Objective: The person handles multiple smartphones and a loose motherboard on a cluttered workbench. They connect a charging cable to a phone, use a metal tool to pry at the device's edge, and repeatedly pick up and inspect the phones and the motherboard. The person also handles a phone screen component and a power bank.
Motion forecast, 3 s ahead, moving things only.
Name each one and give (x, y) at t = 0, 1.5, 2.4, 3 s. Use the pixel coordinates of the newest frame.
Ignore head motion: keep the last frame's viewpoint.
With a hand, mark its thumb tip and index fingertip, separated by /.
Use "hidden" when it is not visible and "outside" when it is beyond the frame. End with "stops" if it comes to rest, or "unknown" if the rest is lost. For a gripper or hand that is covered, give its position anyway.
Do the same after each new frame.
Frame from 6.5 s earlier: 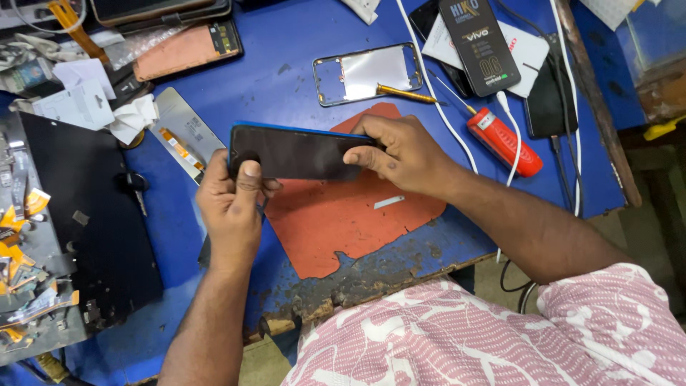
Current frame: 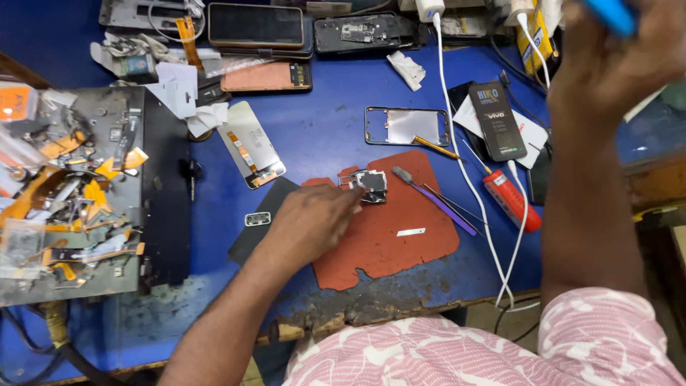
blue-edged smartphone with black screen: hidden (370, 134) (394, 157) (372, 169)
left hand: (353, 210)/(360, 189) (325, 148)/(324, 125) (296, 141)/(316, 129) (333, 162)/(338, 146)

